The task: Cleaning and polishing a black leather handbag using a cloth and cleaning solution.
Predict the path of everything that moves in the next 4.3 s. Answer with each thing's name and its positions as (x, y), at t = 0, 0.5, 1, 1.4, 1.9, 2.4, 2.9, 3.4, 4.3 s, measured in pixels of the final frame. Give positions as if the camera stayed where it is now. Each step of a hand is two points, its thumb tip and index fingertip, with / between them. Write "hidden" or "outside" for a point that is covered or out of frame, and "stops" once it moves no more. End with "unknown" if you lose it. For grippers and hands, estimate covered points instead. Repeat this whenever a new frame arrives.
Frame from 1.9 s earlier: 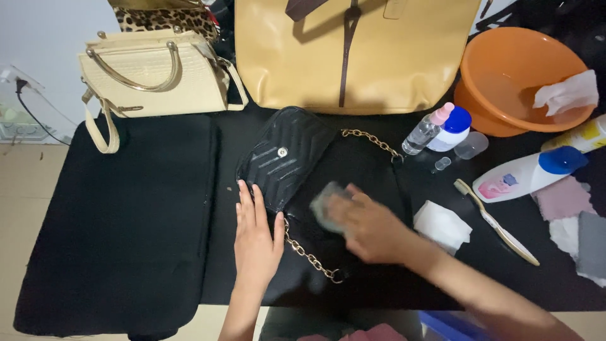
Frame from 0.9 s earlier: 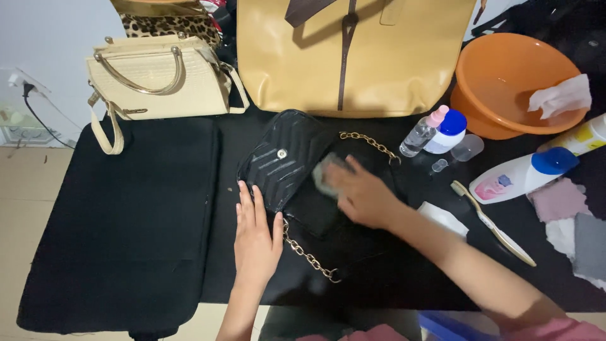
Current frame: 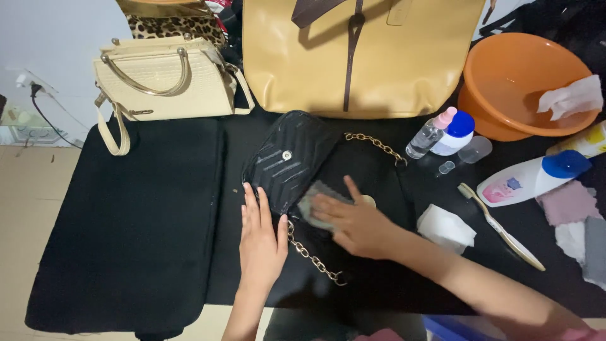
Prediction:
grey-green cleaning cloth: (317, 204) (322, 175) (331, 195) (328, 167) (324, 218) (322, 173) (372, 243) (344, 158) (300, 205)
left hand: (284, 216)/(261, 189) (284, 217)/(262, 190) (284, 217)/(262, 189) (285, 218)/(262, 190) (285, 217)/(262, 189) (285, 218)/(262, 190) (318, 236)/(298, 197) (333, 242)/(277, 193) (326, 242)/(275, 192)
right hand: (335, 233)/(312, 213) (317, 189)/(321, 175) (346, 232)/(325, 204) (323, 183)/(326, 168) (345, 254)/(316, 225) (320, 190)/(311, 171) (388, 242)/(357, 231) (337, 189)/(329, 160) (300, 220)/(301, 213)

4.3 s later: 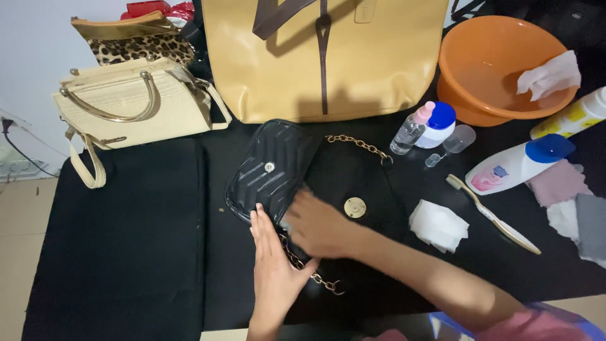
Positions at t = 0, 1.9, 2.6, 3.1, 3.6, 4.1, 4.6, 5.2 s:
grey-green cleaning cloth: (289, 218) (545, 227) stops
yellow and white pump bottle: (575, 115) (575, 115) (597, 106) (563, 206) (292, 184) (290, 192) (296, 186) (302, 150)
left hand: (320, 254)/(261, 210) (324, 253)/(266, 214) (320, 252)/(263, 211) (292, 227)/(216, 190) (291, 230)/(216, 189) (286, 226)/(218, 191) (280, 222)/(218, 191) (280, 223)/(218, 190)
right hand: (291, 233)/(291, 225) outside (592, 111)/outside (487, 176)/(488, 141) (277, 194)/(253, 156) (278, 201)/(256, 179) (287, 194)/(265, 173) (294, 155)/(278, 133)

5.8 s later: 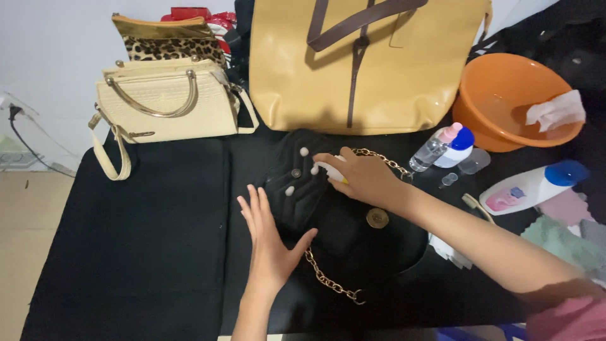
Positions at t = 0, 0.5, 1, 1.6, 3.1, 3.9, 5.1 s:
yellow and white pump bottle: (345, 175) outside outside (529, 176) stops
white wipe: (449, 251) (449, 251) (449, 251) (449, 251) (325, 179) (320, 176) (320, 186)
left hand: (313, 229)/(260, 189) (302, 233)/(263, 195) (284, 215)/(258, 181) (264, 212)/(239, 185) (273, 226)/(251, 212) (272, 227)/(240, 207) (269, 229)/(240, 209)
right hand: (329, 181)/(318, 157) outside (596, 157)/outside (505, 237)/(494, 236) (322, 214)/(314, 175) (321, 210)/(309, 174) (322, 222)/(304, 192)

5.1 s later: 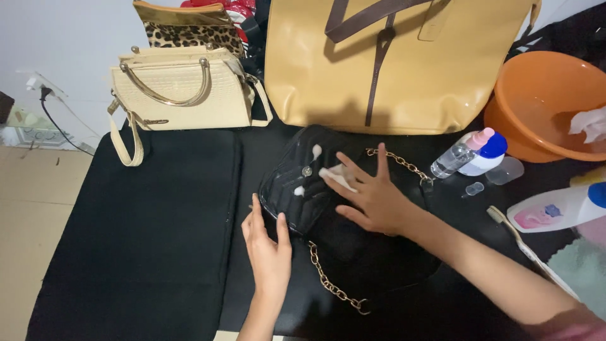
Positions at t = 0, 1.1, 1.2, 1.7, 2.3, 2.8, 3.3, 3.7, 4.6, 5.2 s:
white wipe: (336, 177) (307, 218) (302, 200) (286, 185) (283, 203) (284, 185) (286, 157) (320, 153) (334, 145) (324, 139)
left hand: (281, 218)/(253, 195) (268, 220)/(250, 196) (267, 221)/(254, 197) (268, 221)/(246, 197) (261, 217)/(254, 195) (253, 218)/(254, 195) (268, 219)/(255, 195) (236, 198)/(220, 171) (283, 149)/(283, 152) (283, 149)/(282, 154)
right hand: (335, 214)/(320, 182) (315, 249)/(293, 218) (308, 237)/(291, 202) (283, 228)/(276, 183) (281, 239)/(274, 200) (276, 222)/(277, 182) (277, 187)/(275, 162) (324, 156)/(316, 149) (333, 183)/(318, 149) (323, 165)/(310, 144)

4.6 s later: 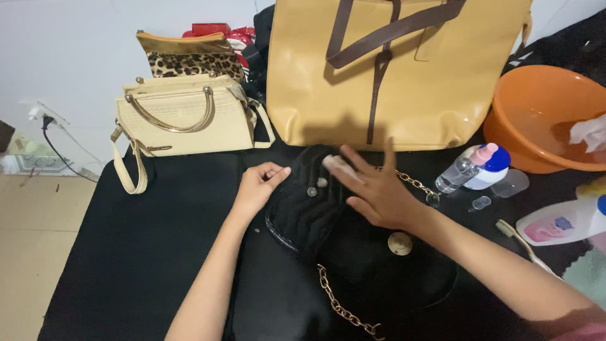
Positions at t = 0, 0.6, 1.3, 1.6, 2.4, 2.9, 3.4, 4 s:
white wipe: (340, 168) (328, 161) (319, 163) (292, 209) (331, 183) (329, 173) (298, 240) (284, 196)
right hand: (340, 206)/(324, 172) (329, 187)/(314, 166) (317, 190)/(308, 174) (304, 232)/(282, 218) (327, 228)/(326, 188) (310, 209)/(324, 169) (297, 295)/(285, 240) (258, 238)/(276, 197)

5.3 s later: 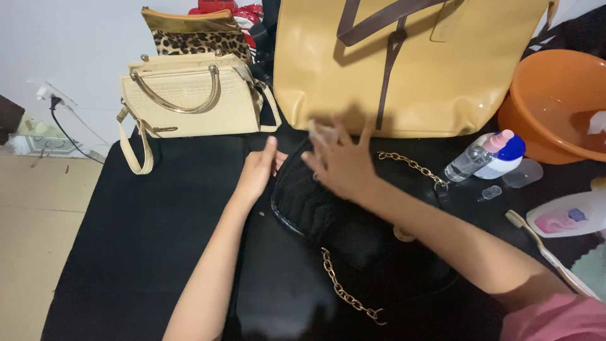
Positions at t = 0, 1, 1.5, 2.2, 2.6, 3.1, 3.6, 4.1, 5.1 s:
white wipe: (322, 135) (363, 147) (329, 173) (295, 190) (299, 218) (297, 216) (307, 160) (316, 144) (315, 213)
left hand: (274, 139)/(290, 160) (296, 164)/(290, 164) (295, 164)/(290, 163) (285, 146)/(285, 171) (296, 160)/(289, 169) (297, 161)/(294, 164) (277, 139)/(294, 161) (281, 140)/(294, 161) (296, 162)/(291, 169)
right hand: (301, 159)/(309, 132) (352, 188)/(346, 157) (325, 226)/(318, 200) (287, 239)/(283, 199) (303, 276)/(291, 231) (304, 281)/(286, 231) (297, 206)/(301, 165) (285, 191)/(302, 144) (311, 269)/(307, 222)

